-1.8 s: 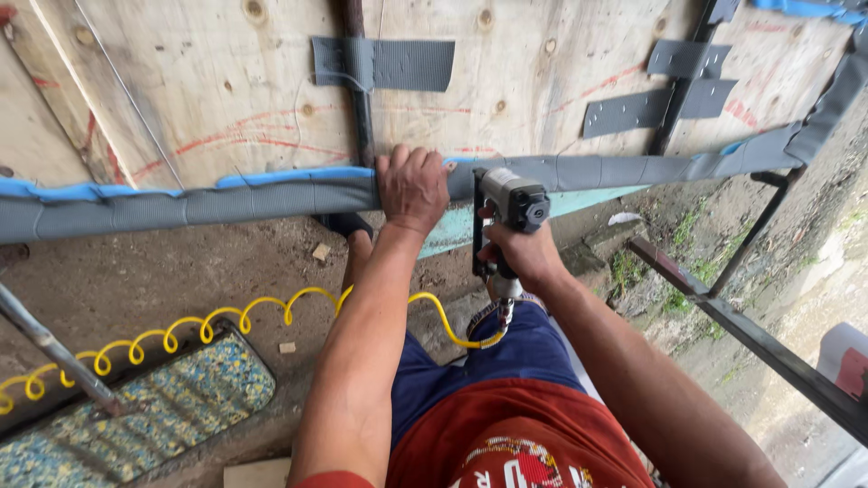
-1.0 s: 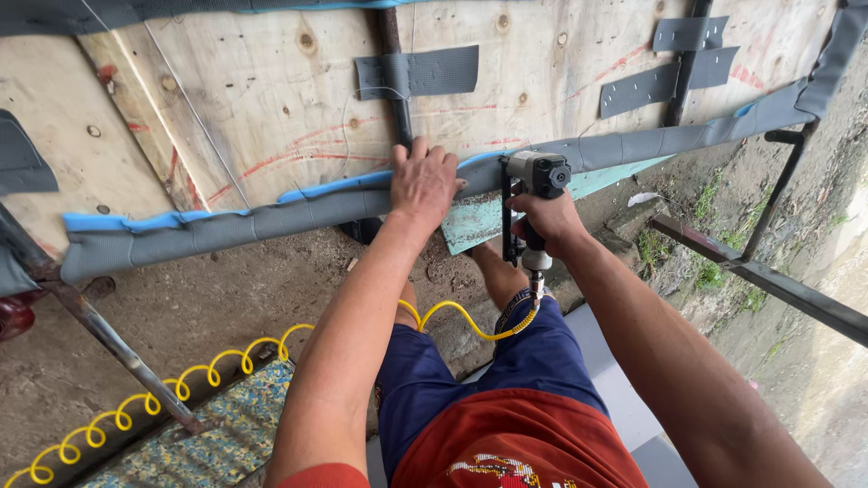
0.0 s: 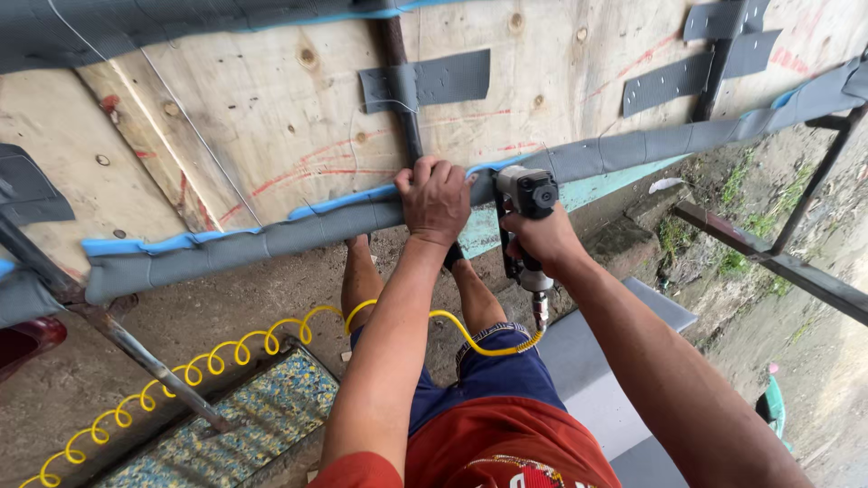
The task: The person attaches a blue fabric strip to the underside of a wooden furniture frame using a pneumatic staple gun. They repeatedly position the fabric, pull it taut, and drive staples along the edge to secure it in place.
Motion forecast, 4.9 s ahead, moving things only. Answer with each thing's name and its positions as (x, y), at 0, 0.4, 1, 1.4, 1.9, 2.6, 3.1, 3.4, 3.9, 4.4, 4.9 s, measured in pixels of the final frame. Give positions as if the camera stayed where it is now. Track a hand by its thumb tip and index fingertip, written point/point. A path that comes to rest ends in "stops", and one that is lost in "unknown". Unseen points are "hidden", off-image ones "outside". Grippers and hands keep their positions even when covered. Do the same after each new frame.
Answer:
pneumatic staple gun with yellow coiled hose: (523, 211) (532, 221) (510, 226) (508, 225) (486, 222) (508, 257) (681, 390) (702, 444) (729, 451) (766, 396) (749, 367)
grey upholstery fabric with blue backing: (468, 186) (464, 195) (461, 199) (443, 197) (434, 195) (555, 168) stops
left hand: (473, 177)/(460, 178) (462, 193)/(453, 190) (464, 187)/(454, 188) (441, 203)/(420, 184) (440, 203)/(422, 182) (294, 476)/(283, 464) outside outside outside/(293, 486) (424, 487)/(414, 472) outside
right hand: (503, 223)/(506, 218) (513, 231)/(514, 220) (494, 237)/(495, 224) (490, 235)/(495, 226) (468, 236)/(466, 226) (482, 258)/(479, 240) (657, 381)/(665, 337) (677, 434)/(690, 397) (706, 435)/(719, 406) (740, 387)/(746, 355) (721, 357)/(709, 331)

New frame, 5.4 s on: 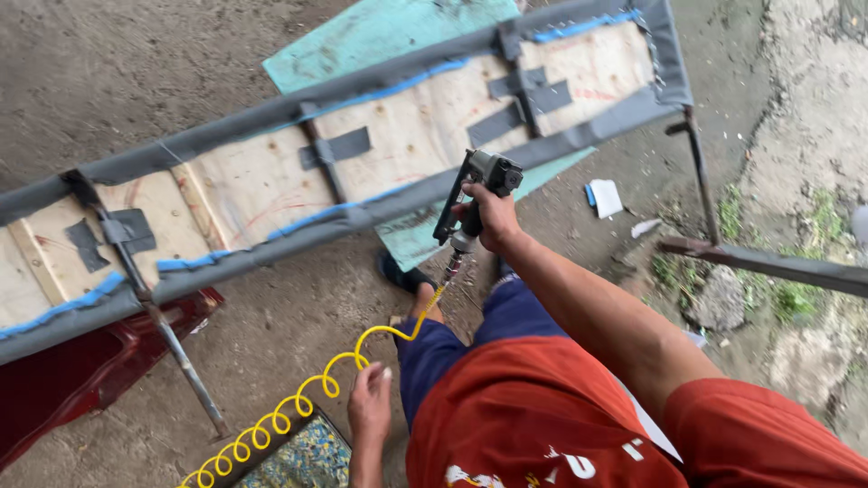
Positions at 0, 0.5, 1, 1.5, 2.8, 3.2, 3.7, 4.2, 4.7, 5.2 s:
pneumatic staple gun with yellow coiled hose: (476, 194) (285, 173) (292, 171) stops
grey upholstery fabric with blue backing: (427, 192) (427, 192) (427, 192) (427, 192) (515, 180) (512, 184) (524, 190) (521, 189) stops
left hand: (389, 371)/(381, 362) (335, 390)/(336, 386) (341, 397)/(344, 396) (352, 365)/(353, 362) (501, 177)/(490, 178) (506, 184)/(506, 173) (510, 195)/(509, 177) (505, 185)/(505, 181) (504, 191)/(508, 181) (510, 179)/(509, 170)
right hand: (467, 187)/(468, 180) (287, 175)/(287, 173) (293, 170)/(295, 176) (313, 180)/(334, 172) (543, 161)/(553, 155) (553, 165)/(551, 152) (560, 171)/(554, 153) (559, 172)/(558, 159) (531, 182)/(535, 173) (535, 173)/(543, 168)

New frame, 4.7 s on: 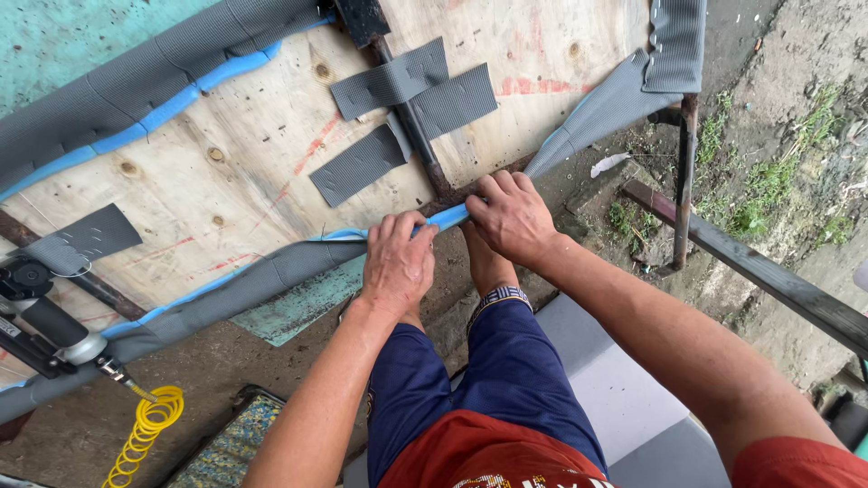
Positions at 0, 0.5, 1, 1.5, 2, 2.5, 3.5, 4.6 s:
pneumatic staple gun with yellow coiled hose: (41, 312) (41, 312) (41, 312) (41, 312) (41, 312) (41, 312) (41, 312) (752, 212)
grey upholstery fabric with blue backing: (448, 220) (447, 217) (433, 206) (427, 194) (423, 186) (426, 186) (347, 216) (401, 213)
left hand: (427, 250)/(434, 228) (438, 228)/(435, 213) (432, 211)/(420, 216) (435, 197)/(420, 205) (432, 194)/(419, 201) (427, 187)/(407, 191) (430, 211)/(418, 195) (433, 204)/(405, 182)
right hand: (472, 225)/(480, 212) (478, 224)/(493, 217) (463, 207)/(479, 194) outside outside (445, 177)/(463, 166) (31, 293)/(62, 277) (825, 202)/(791, 186)

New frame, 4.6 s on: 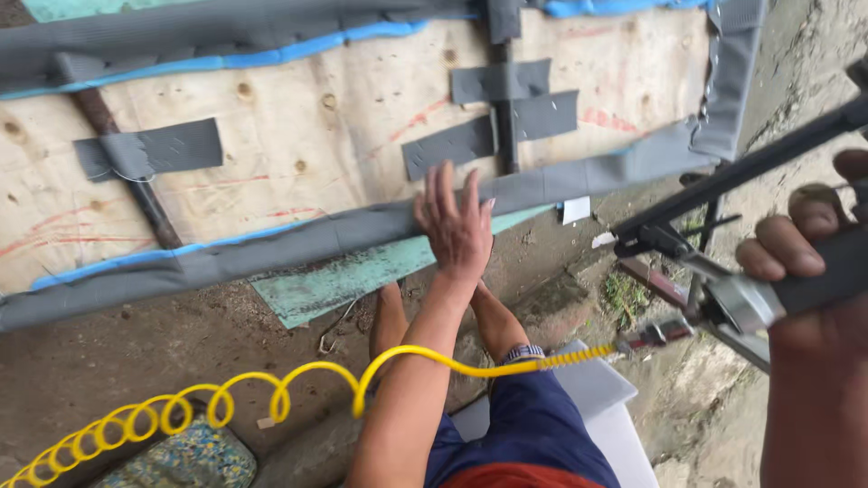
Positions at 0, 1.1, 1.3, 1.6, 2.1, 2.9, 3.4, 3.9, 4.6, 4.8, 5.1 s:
pneumatic staple gun with yellow coiled hose: (800, 230) (518, 240) (512, 236) (516, 230) (520, 237) (496, 237) (479, 238) (464, 242) (465, 236) (566, 250) (703, 248)
grey upholstery fabric with blue backing: (475, 201) (481, 194) (477, 195) (472, 204) (462, 209) (443, 209) (441, 213) (398, 218) (397, 210) (413, 208) (537, 178)
left hand: (493, 208)/(474, 183) (476, 182)/(473, 183) (476, 186)/(471, 188) (473, 198)/(467, 197) (459, 201)/(447, 201) (440, 203)/(430, 198) (437, 191)/(434, 193) (375, 249)/(388, 227) (368, 241)/(384, 219) (374, 232)/(379, 210) (577, 199)/(578, 165)
right hand: outside/(847, 196) (499, 249)/(499, 239) (494, 246)/(496, 235) (498, 238)/(499, 234) (503, 244)/(505, 237) (479, 253)/(475, 242) (464, 252)/(468, 251) (448, 261)/(445, 246) (450, 256)/(443, 239) (547, 268)/(536, 237) (685, 253)/(674, 225)

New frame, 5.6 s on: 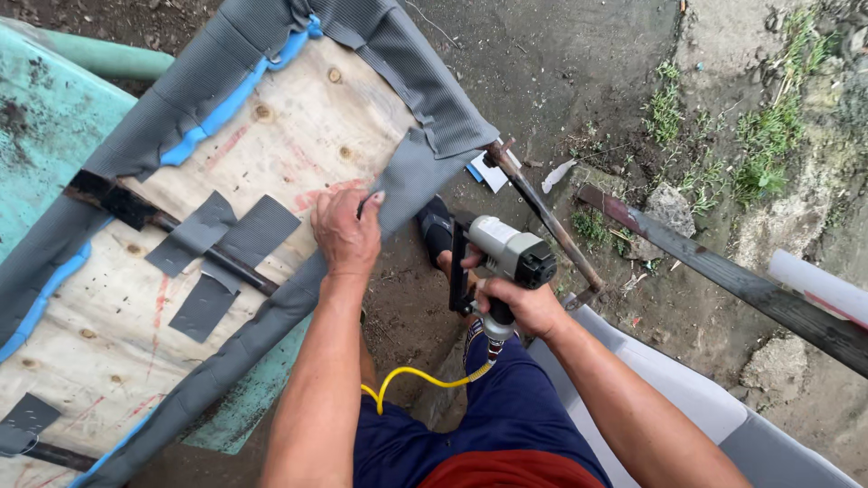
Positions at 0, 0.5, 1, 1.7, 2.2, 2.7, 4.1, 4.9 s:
pneumatic staple gun with yellow coiled hose: (502, 264) (484, 210) (478, 214) (455, 193) (426, 219) (425, 241) (384, 261) (373, 274)
grey upholstery fabric with blue backing: (332, 258) (342, 259) (325, 262) (312, 275) (312, 274) (308, 286) (287, 297) (306, 289)
left hand: (380, 194)/(369, 195) (395, 200)/(380, 197) (389, 192)/(383, 200) (373, 211)/(367, 213) (369, 203)/(362, 208) (351, 214)/(347, 220) (326, 253)/(321, 255) (347, 277)/(358, 280)
right hand: (485, 288)/(474, 250) (466, 236)/(459, 218) (468, 245)/(458, 224) (445, 215)/(458, 213) (417, 245)/(414, 234) (417, 266)/(402, 230) (375, 288)/(369, 261) (368, 302)/(362, 287)

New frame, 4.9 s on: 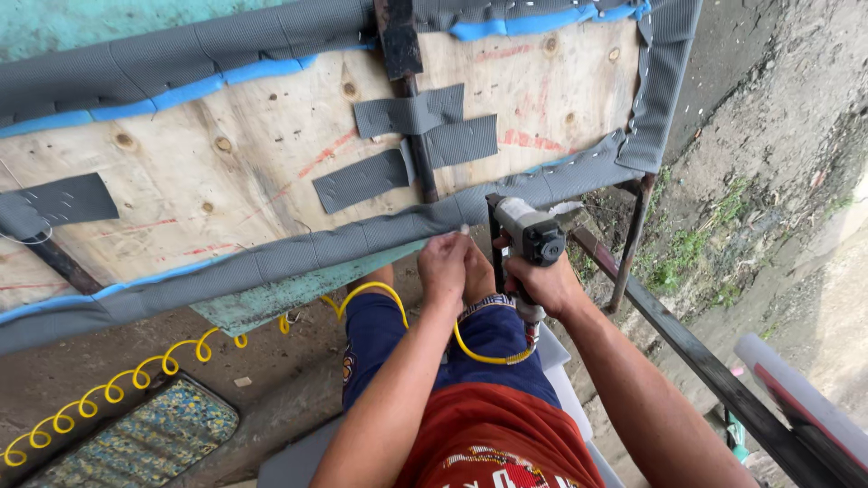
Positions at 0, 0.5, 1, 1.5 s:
pneumatic staple gun with yellow coiled hose: (526, 244) (522, 236) (508, 236) (496, 237)
left hand: (462, 227)/(462, 234) (443, 229)/(447, 230) (435, 225)/(452, 233) (350, 332)/(357, 317)
right hand: (509, 265)/(501, 247) (503, 256)/(499, 245) (490, 255)/(486, 244) (477, 253)/(484, 254)

